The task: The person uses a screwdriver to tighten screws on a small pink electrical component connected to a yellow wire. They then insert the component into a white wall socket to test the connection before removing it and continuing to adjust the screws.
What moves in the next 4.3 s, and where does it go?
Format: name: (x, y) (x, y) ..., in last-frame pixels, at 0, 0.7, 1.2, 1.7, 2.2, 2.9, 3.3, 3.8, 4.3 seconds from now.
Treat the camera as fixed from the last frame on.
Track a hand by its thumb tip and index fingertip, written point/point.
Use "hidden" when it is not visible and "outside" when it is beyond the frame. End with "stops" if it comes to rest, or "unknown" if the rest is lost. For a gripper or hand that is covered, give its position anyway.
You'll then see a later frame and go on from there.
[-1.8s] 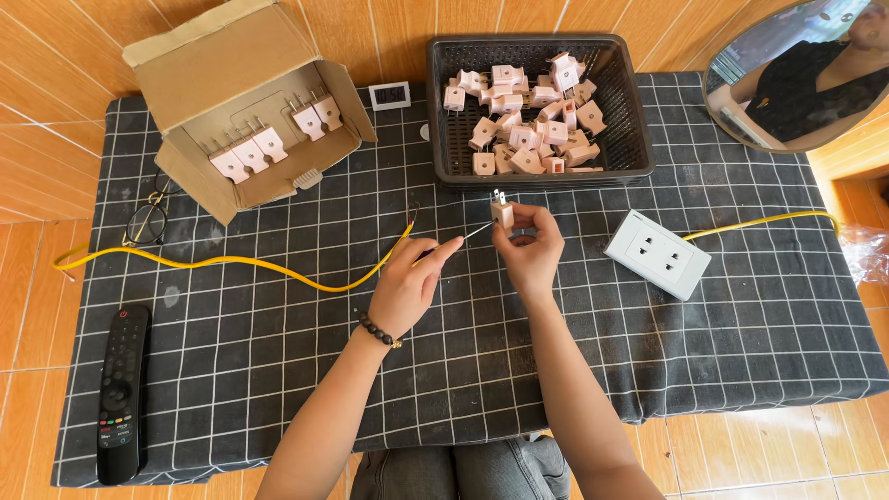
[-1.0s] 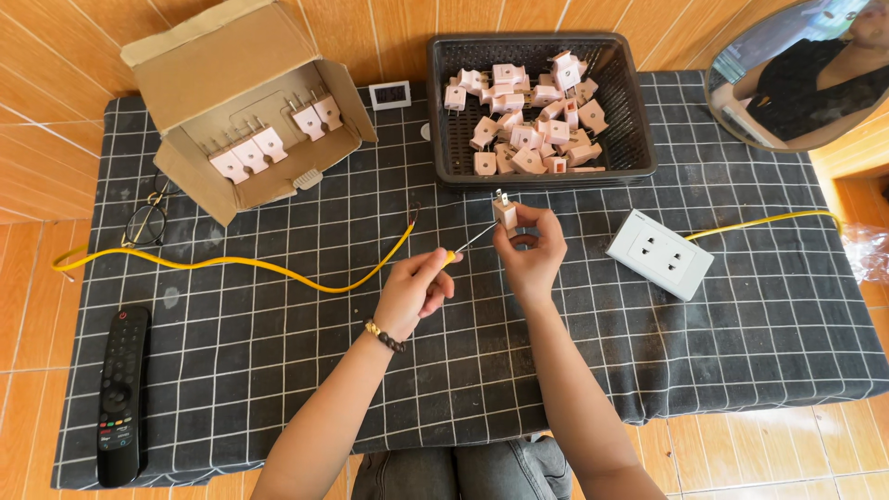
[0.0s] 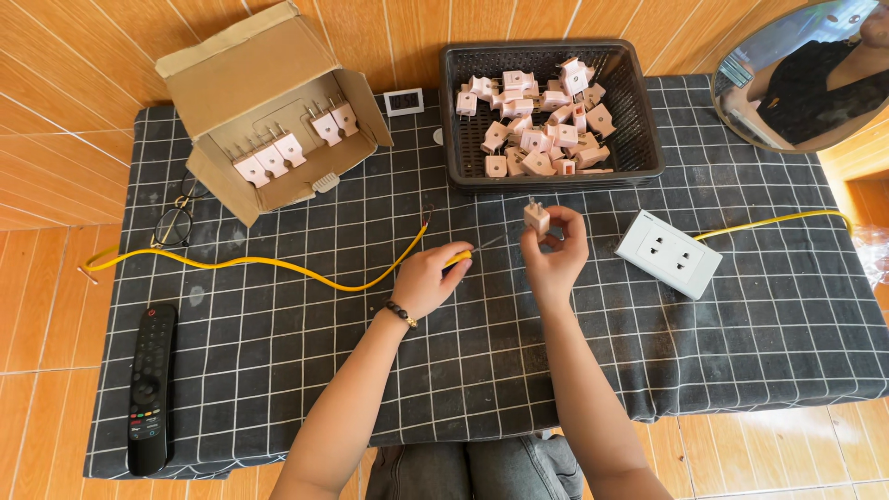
yellow-handled screwdriver: (469, 254) (479, 254) (476, 255) (473, 255) (474, 254) (473, 252) (474, 253) (469, 252) (458, 234)
pink two-pin plug: (536, 218) (330, 177) (309, 140) stops
pink two-pin plug: (467, 103) (467, 103) (467, 103) (467, 103) (467, 103) (470, 114) (486, 137) (521, 188) (475, 247)
left hand: (468, 262)/(471, 247) (465, 265)/(453, 276) (461, 265)/(451, 275) (463, 265)/(454, 270) (472, 263)/(475, 246) (472, 259)/(475, 243) (474, 260)/(477, 242) (466, 260)/(471, 246) (451, 242)/(461, 240)
right hand: (533, 231)/(546, 214) (331, 186)/(328, 163) (328, 142)/(318, 135) (313, 199)/(318, 198) (512, 125)/(513, 114) (468, 139)/(465, 112) (479, 127)/(472, 108) (505, 217)/(514, 175) (468, 270)/(470, 235)

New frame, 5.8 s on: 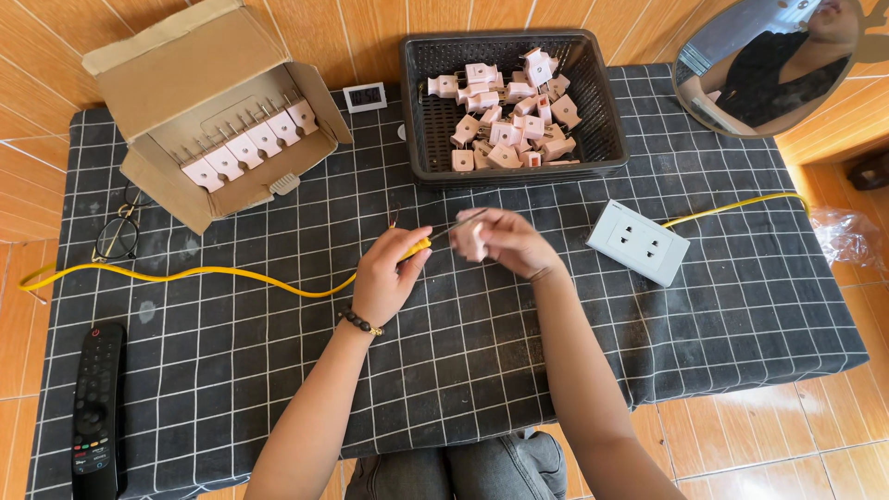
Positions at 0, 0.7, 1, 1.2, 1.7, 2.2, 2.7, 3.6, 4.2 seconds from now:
yellow-handled screwdriver: (428, 242) (430, 240) (435, 246) (430, 241) (414, 235) (414, 240) (409, 235) (404, 236) (401, 237)
pink two-pin plug: (471, 240) (501, 217) (493, 220) (482, 212) (476, 218) (469, 217) (469, 220) (466, 221) (463, 227)
left hand: (426, 250)/(430, 230) (428, 248)/(425, 237) (433, 254)/(432, 241) (429, 249)/(428, 238) (408, 241)/(412, 232) (408, 248)/(412, 238) (396, 242)/(405, 229) (399, 239)/(399, 222) (384, 229)/(392, 230)
right hand: (477, 234)/(457, 213) (507, 213)/(486, 189) (501, 196)/(478, 197) (498, 206)/(467, 190) (489, 225)/(465, 191) (483, 228)/(463, 193) (473, 228)/(466, 200) (467, 233)/(463, 200) (465, 237)/(459, 205)

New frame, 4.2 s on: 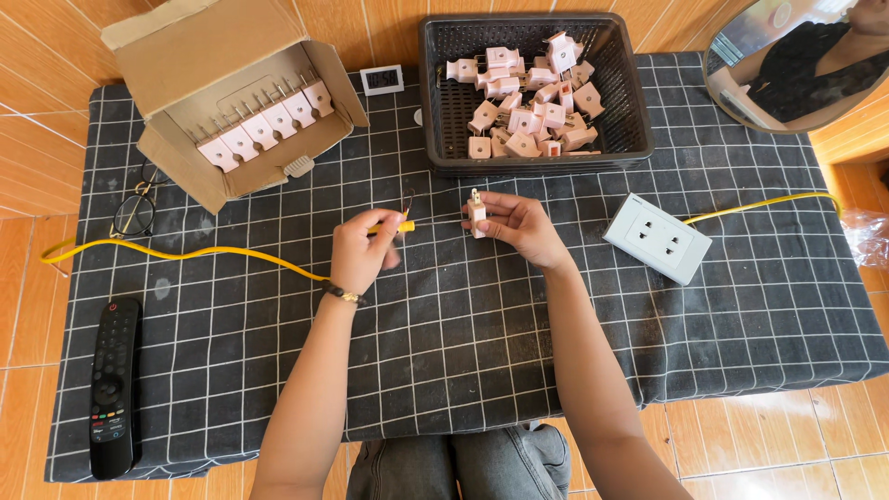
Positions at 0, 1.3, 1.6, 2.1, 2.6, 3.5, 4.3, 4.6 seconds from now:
yellow-handled screwdriver: (413, 225) (415, 227) (414, 232) (416, 241) (142, 341) (127, 380) (420, 244) (423, 245)
left hand: (396, 217)/(404, 217) (413, 229)/(414, 220) (396, 223)/(405, 226) (415, 251)/(416, 233) (150, 345)/(129, 350) (140, 381)/(124, 394) (417, 253)/(417, 242) (418, 254)/(420, 244)

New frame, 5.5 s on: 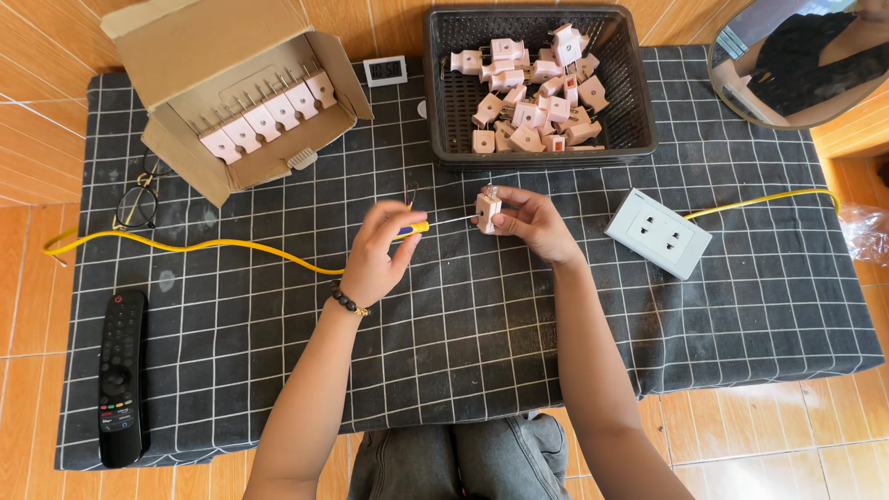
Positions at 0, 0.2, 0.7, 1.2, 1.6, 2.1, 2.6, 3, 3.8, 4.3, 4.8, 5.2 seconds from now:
pink two-pin plug: (488, 212) (481, 213) (490, 209) (485, 212) (486, 213) (516, 202) hidden hidden hidden hidden hidden hidden
pink plug casing half: hidden hidden hidden hidden (471, 220) (453, 234) stops
left hand: (416, 232)/(423, 216) (408, 225)/(410, 225) (415, 234)/(425, 209) (416, 226)/(418, 218) (405, 220)/(406, 221) (404, 219)/(403, 224) (402, 218)/(401, 222) (399, 216)/(402, 217) (416, 230)/(417, 218) (414, 230)/(420, 223) (416, 231)/(420, 207) (418, 236)/(424, 212)
right hand: (494, 219)/(487, 192) (487, 222)/(479, 193) (494, 216)/(487, 190) (486, 218)/(481, 193) (484, 220)/(486, 197) (504, 210)/(510, 180) (480, 224)/(484, 212) (492, 201)/(489, 194) stops

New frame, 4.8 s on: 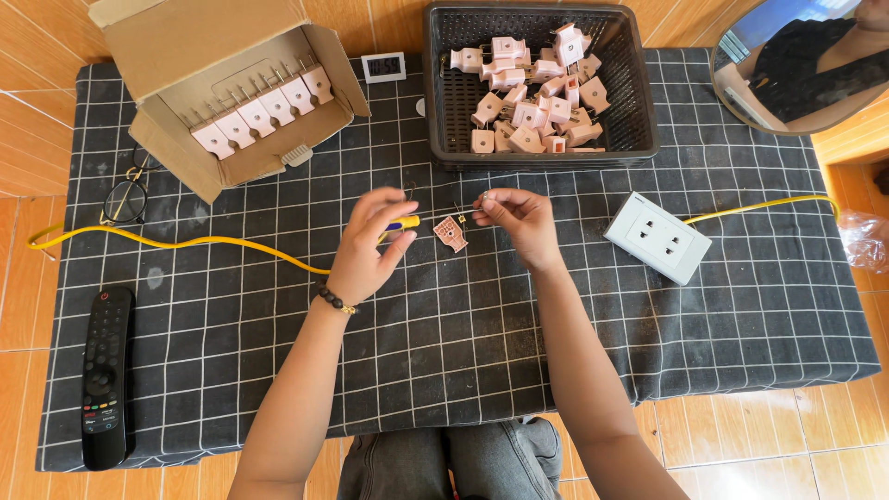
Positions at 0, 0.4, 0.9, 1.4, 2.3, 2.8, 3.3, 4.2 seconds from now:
small metal plug pin: (460, 215) (460, 215) (460, 215) (460, 215) (460, 214) (464, 215) (483, 207) (480, 210)
left hand: (412, 231)/(416, 207) (414, 236)/(421, 211) (408, 230)/(414, 211) (407, 227)/(411, 220) (393, 212)/(394, 204) (394, 213)/(397, 212) (411, 228)/(410, 218) (407, 230)/(413, 223)
right hand: (486, 201)/(483, 200) (486, 200)/(483, 198) (486, 202)/(483, 199) (485, 200)/(482, 197) (468, 214)/(466, 212) (467, 221)/(463, 213) (492, 199)/(486, 192) (484, 203)/(482, 194)

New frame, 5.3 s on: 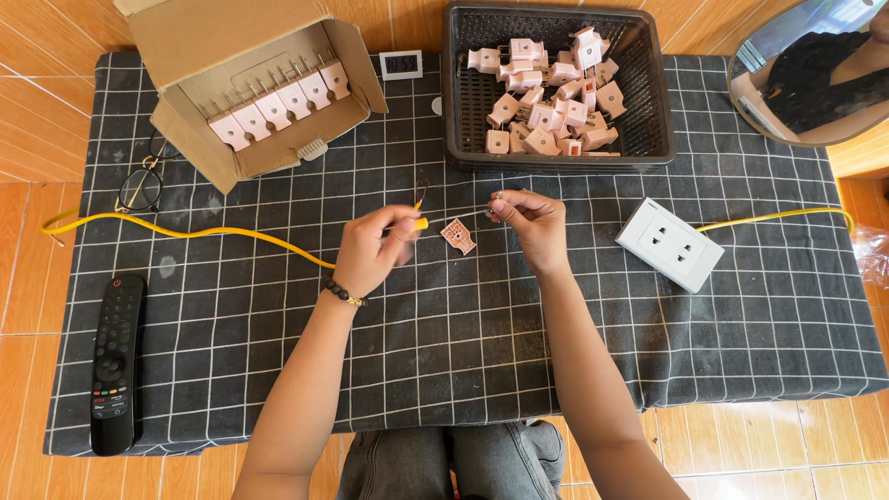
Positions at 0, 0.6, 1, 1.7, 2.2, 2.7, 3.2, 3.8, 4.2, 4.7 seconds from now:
yellow-handled screwdriver: (425, 222) (426, 220) (424, 221) (350, 189) (354, 190) (354, 190) (354, 190) (354, 190) (357, 187) (392, 206)
small metal plug pin: (493, 207) (494, 207) (492, 207) (499, 202) (497, 198) (479, 208) (473, 215) (468, 215) (479, 211) (481, 209)
yellow wire: (226, 231) (226, 231) (226, 231) (226, 231) (230, 229) (253, 225) stops
left hand: (411, 218)/(419, 212) (416, 219)/(421, 213) (413, 216)/(418, 216) (351, 196)/(343, 187) (407, 225)/(417, 212) (446, 237)/(465, 227) (444, 237)/(462, 228) (440, 235)/(456, 224) (360, 216)/(368, 176) (367, 202)/(381, 199)
right hand: (492, 203)/(493, 198) (494, 202)/(495, 196) (490, 204)/(492, 198) (499, 195)/(501, 190) (498, 194)/(500, 188) (487, 201)/(484, 197) (481, 208)/(478, 206) (477, 211)/(472, 207) (487, 206)/(483, 201) (491, 205)/(488, 199)

